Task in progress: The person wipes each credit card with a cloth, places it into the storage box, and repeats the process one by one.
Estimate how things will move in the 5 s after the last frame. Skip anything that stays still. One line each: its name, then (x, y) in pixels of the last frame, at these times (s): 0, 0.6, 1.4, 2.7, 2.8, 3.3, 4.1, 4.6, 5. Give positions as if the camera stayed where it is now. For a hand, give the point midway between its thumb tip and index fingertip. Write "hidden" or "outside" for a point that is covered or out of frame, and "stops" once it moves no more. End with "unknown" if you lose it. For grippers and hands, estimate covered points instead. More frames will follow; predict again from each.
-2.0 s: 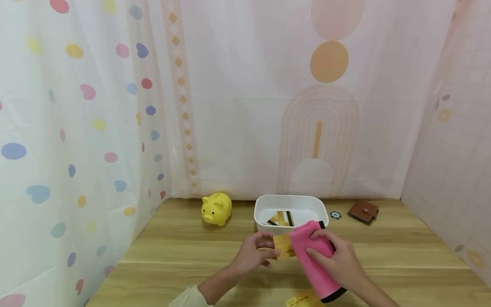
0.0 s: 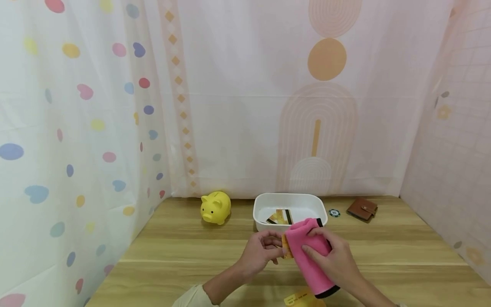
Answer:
pink cloth with black trim: (310, 258) (314, 256) (319, 254) (327, 250) (328, 250) (329, 251) (326, 252) (322, 253) (315, 254)
gold credit card: (286, 246) (288, 244) (288, 243) (291, 239) (291, 238) (294, 237) (286, 233) (288, 237) (284, 238)
left hand: (274, 242) (270, 242) (266, 241) (264, 236) (265, 237) (265, 237) (262, 237) (266, 241) (267, 243)
right hand: (294, 240) (297, 238) (302, 236) (310, 232) (310, 233) (311, 232) (309, 234) (305, 235) (297, 235)

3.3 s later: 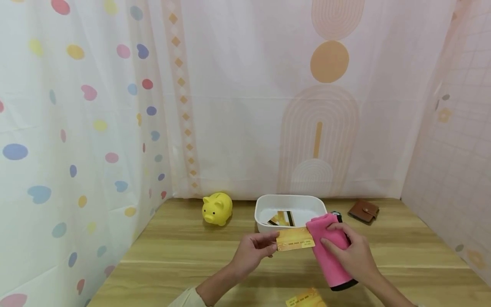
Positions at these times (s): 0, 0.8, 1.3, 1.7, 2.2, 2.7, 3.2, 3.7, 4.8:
pink cloth with black trim: (331, 252) (328, 254) (324, 254) (317, 255) (309, 255) (305, 256) (303, 254) (311, 252) (321, 246)
gold credit card: (295, 239) (287, 235) (289, 238) (286, 239) (282, 240) (281, 243) (282, 245) (285, 243) (289, 236)
left hand: (267, 238) (264, 238) (268, 243) (269, 244) (270, 244) (273, 248) (274, 249) (271, 248) (266, 242)
right hand: (312, 234) (311, 236) (307, 236) (299, 237) (290, 238) (286, 238) (286, 237) (294, 235) (303, 229)

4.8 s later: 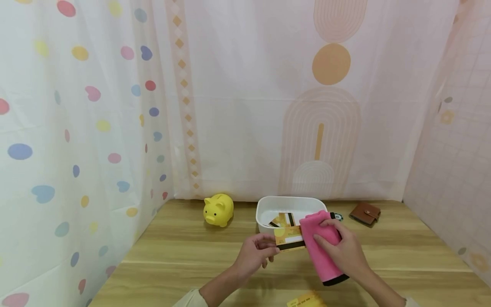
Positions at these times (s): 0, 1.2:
gold credit card: (290, 238) (277, 219)
left hand: (267, 243) (257, 222)

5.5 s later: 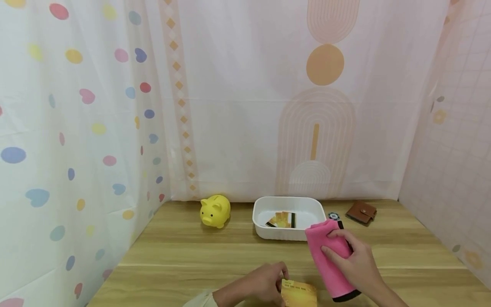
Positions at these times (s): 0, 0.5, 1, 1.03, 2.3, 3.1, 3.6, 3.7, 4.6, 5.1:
pink cloth with black trim: (331, 260) (329, 261) (327, 262) (327, 262) (309, 268) (311, 266) (318, 263) (319, 264) (327, 261) (329, 260)
gold credit card: (299, 293) (296, 280) (297, 268) (297, 267) hidden (289, 256) (292, 253) stops
left hand: (274, 290) (274, 275) (274, 266) (274, 265) (278, 250) (279, 250) (276, 250) (275, 250) (268, 249) (268, 250)
right hand: (314, 242) (311, 242) (308, 244) (308, 244) (293, 249) (294, 248) (301, 246) (303, 246) (311, 243) (314, 242)

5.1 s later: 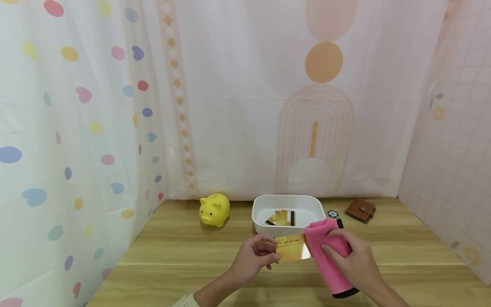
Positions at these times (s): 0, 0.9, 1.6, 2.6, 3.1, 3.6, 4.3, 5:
pink cloth with black trim: (329, 258) (333, 257) (329, 260) (317, 260) (309, 260) (304, 264) (313, 259) (320, 253)
left hand: (267, 248) (270, 246) (266, 242) (271, 246) (275, 250) (277, 252) (273, 252) (268, 246)
right hand: (314, 241) (317, 239) (311, 242) (300, 242) (294, 243) (287, 248) (295, 242) (303, 236)

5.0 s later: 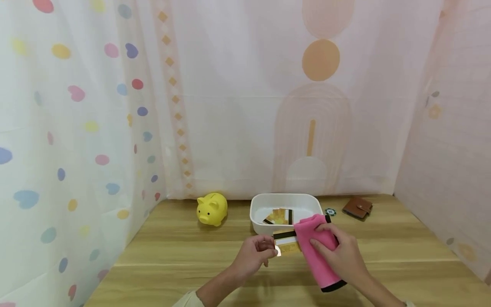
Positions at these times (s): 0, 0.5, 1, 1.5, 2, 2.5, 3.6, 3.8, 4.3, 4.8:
pink cloth with black trim: (318, 253) (324, 252) (333, 255) (343, 256) (356, 258) (360, 255) (365, 257) (363, 257) stops
gold credit card: (288, 243) (283, 230) (279, 219) stops
gold credit card: hidden hidden hidden (325, 250) (325, 250) (330, 253) (332, 258) (332, 261) (331, 265) (331, 267)
left hand: (267, 247) (260, 237) (261, 223) (272, 234) (292, 243) (310, 245) (306, 251) (304, 255) (305, 257) (305, 260)
right hand: (301, 236) (307, 235) (314, 236) (325, 238) (336, 237) (339, 236) (345, 238) (343, 237) stops

